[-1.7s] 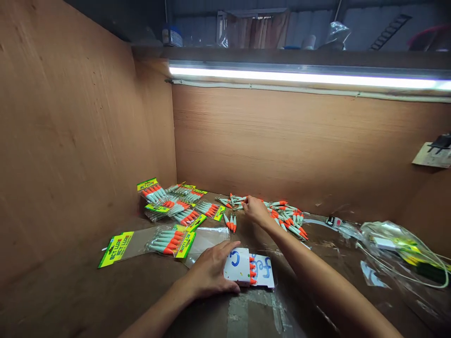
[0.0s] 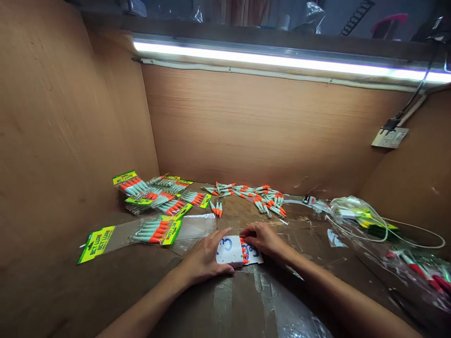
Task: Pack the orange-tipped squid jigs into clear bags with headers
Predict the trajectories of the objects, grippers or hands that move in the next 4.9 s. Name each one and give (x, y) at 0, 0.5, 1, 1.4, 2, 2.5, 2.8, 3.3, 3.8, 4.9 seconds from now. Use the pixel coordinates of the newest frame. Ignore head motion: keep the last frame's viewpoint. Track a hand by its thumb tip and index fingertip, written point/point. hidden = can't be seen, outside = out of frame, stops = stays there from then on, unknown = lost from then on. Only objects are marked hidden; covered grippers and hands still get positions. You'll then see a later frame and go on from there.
white cardboard sleeve with blue lettering: (236, 251) (224, 258) (292, 264) (304, 265) (293, 256) (287, 264) (289, 268) (286, 268) (276, 266) (253, 193)
clear bag with yellow header: hidden (202, 234) (195, 227) (257, 246) (237, 257) (242, 256) (237, 251) (239, 251) (244, 261) (254, 221)
bunch of orange-tipped squid jigs: (245, 253) (260, 254) (278, 254) (289, 253) (280, 252) (276, 265) (272, 267) (271, 267) (264, 260) hidden
orange-tipped squid jig: (242, 240) hidden hidden hidden (287, 243) (280, 249) (277, 252) (274, 252) hidden hidden
left hand: (233, 274)/(233, 230) (204, 221)/(207, 213) (205, 201)/(205, 206) (274, 225)/(274, 219) (246, 246)/(238, 249) (253, 248)/(255, 235) (276, 294)/(267, 264) (265, 268)/(265, 270) (277, 288)/(276, 267) (275, 215)/(265, 202)
right hand: (248, 240)/(241, 236) (228, 281)/(218, 236) (311, 281)/(290, 270) (280, 225)/(276, 222) (310, 282)/(296, 241) (314, 288)/(291, 247) (308, 290)/(289, 247) (306, 291)/(287, 242) (298, 286)/(276, 261) (305, 251)/(305, 222)

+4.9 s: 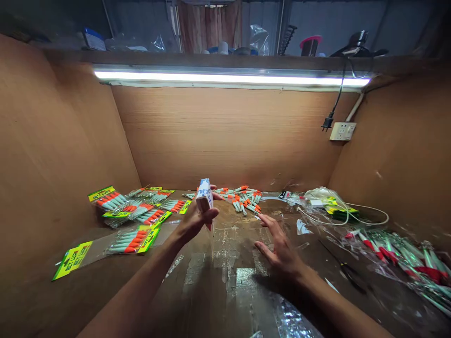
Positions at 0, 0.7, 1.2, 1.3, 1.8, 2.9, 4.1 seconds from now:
white cardboard sleeve with blue lettering: (204, 196) (199, 220) (210, 209) (228, 199) (265, 227) stops
clear bag with yellow header: (207, 221) (207, 267) (209, 274) (209, 277) (213, 277) (215, 276) (221, 268)
bunch of orange-tipped squid jigs: hidden (206, 270) (208, 272) (207, 274) (211, 275) (215, 276) (220, 266)
orange-tipped squid jig: hidden hidden (221, 266) (221, 268) (225, 271) (227, 273) (233, 263)
left hand: (223, 213)/(222, 202) (190, 208)/(213, 201) (190, 215)/(224, 217) (190, 214)/(223, 215) (199, 214)/(225, 215) (216, 235)/(220, 246) (214, 229)/(224, 229)
right hand: (261, 241)/(260, 216) (256, 235)/(254, 216) (219, 199)/(219, 185) (239, 190)/(240, 179) (217, 231)/(218, 231) (221, 230)/(219, 234) (230, 237)/(230, 240)

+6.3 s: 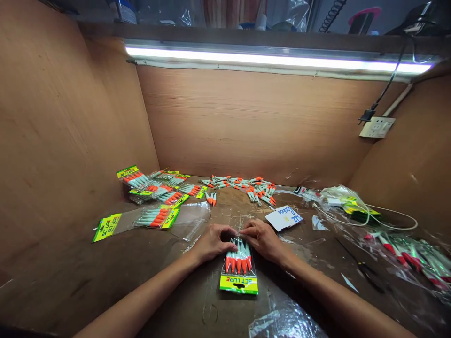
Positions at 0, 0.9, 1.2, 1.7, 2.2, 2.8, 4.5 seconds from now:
white cardboard sleeve with blue lettering: (284, 219) (284, 219) (285, 219) (267, 204) (223, 212) (220, 226) (221, 225)
clear bag with yellow header: (239, 263) (239, 267) (241, 270) (164, 201) stops
bunch of orange-tipped squid jigs: (237, 259) (237, 260) (237, 265) (163, 201) stops
orange-tipped squid jig: hidden (214, 199) (214, 199) (214, 199) (214, 199) (214, 197) (233, 230)
left hand: (238, 249)/(239, 236) (234, 242)/(235, 226) (232, 248)/(231, 238) (204, 204)/(198, 184) (224, 245)/(219, 212) (233, 256)/(230, 229) (221, 243)/(224, 215)
right hand: (243, 236)/(238, 236) (268, 254)/(250, 243) (280, 237)/(269, 222) (264, 207)/(261, 213) (224, 191)/(224, 193) (213, 202)/(214, 196) (212, 198)/(218, 201)

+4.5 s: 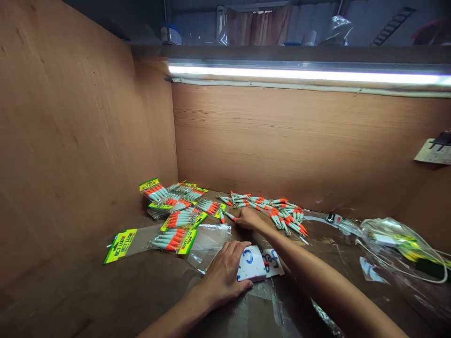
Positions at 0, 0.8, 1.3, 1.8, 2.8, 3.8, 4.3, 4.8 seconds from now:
white cardboard sleeve with blue lettering: (256, 264) (270, 269) (265, 268) (266, 267) (265, 259) (268, 264) (271, 274) (268, 272)
orange-tipped squid jig: (267, 269) (276, 284) (276, 281) (274, 275) (274, 273) (279, 279) (282, 292) (279, 290)
orange-tipped squid jig: (230, 216) (285, 267) (274, 274) (273, 272) (273, 267) (277, 272) (281, 284) (278, 282)
orange-tipped squid jig: (222, 217) (222, 217) (222, 217) (239, 209) (270, 259) (275, 265) (276, 275) (276, 275)
orange-tipped squid jig: hidden hidden hidden hidden hidden (294, 255) (279, 267) (276, 266)
left hand: (251, 286)/(254, 246) (253, 286)/(255, 244) (251, 289)/(254, 245) (251, 286)/(256, 243) (246, 275)/(253, 237) (252, 282)/(256, 238) (253, 290)/(260, 242) (250, 291)/(257, 241)
right hand: (235, 219)/(241, 223) (300, 273)/(293, 269) (274, 250)/(270, 255) (243, 213)/(245, 216) (269, 234)/(270, 238) (307, 259)/(306, 260) (282, 255)/(279, 255) (288, 207)/(290, 204)

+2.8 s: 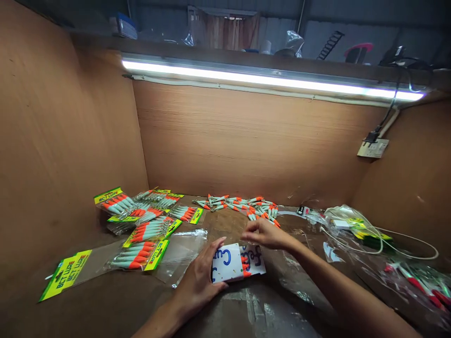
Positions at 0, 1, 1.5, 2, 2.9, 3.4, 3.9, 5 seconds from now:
white cardboard sleeve with blue lettering: (236, 262) (239, 266) (242, 275) (240, 275) (247, 280) (244, 285) (256, 292) (282, 285)
clear bag with yellow header: hidden hidden hidden hidden (184, 254) (184, 254) (186, 254) (247, 299)
orange-tipped squid jig: (247, 274) (250, 280) (254, 292) (251, 291) (259, 298) (258, 302) hidden hidden
orange-tipped squid jig: (246, 268) (249, 272) (253, 284) (250, 282) (258, 290) (258, 294) hidden hidden
orange-tipped squid jig: (245, 260) (249, 266) (252, 275) (250, 274) (257, 282) (257, 287) hidden hidden
orange-tipped squid jig: hidden (265, 253) (251, 267) (248, 267) (256, 274) (256, 279) hidden hidden
orange-tipped squid jig: hidden hidden hidden (263, 203) (264, 266) (255, 269) hidden hidden
left hand: (219, 281)/(225, 240) (224, 288)/(228, 242) (226, 296)/(232, 245) (223, 298)/(229, 244) (230, 302)/(236, 247) (233, 313)/(241, 273) (189, 244)/(187, 241) (262, 269)/(252, 271)
right hand: (242, 235)/(244, 239) (276, 254)/(276, 255) (254, 255)/(252, 254) (262, 205)/(265, 202) (275, 270)/(270, 270) (258, 270)/(246, 251) (270, 328)/(234, 296) (278, 276)/(272, 278)

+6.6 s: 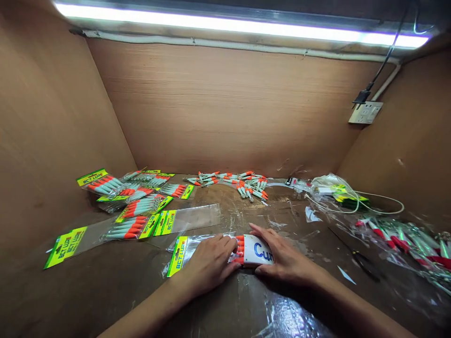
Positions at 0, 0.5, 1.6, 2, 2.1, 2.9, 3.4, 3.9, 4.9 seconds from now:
clear bag with yellow header: (201, 254) (212, 247) stops
orange-tipped squid jig: (239, 260) hidden (246, 260) (246, 260) (245, 260) (248, 262) (246, 257) (245, 255) hidden
left hand: (240, 263)/(235, 255) (244, 263)/(244, 263) (236, 270)/(236, 232) (237, 271)/(237, 232) (237, 272)/(237, 232) (235, 277)/(233, 252) (230, 256)/(225, 264) (237, 275)/(233, 256) (236, 277)/(241, 239)
right hand: (263, 272)/(252, 226) (263, 274)/(245, 245) (268, 268)/(256, 233) (267, 268)/(257, 230) (267, 266)/(257, 230) (270, 268)/(258, 237) (267, 262)/(259, 232) (267, 263)/(260, 233) (259, 266)/(246, 254)

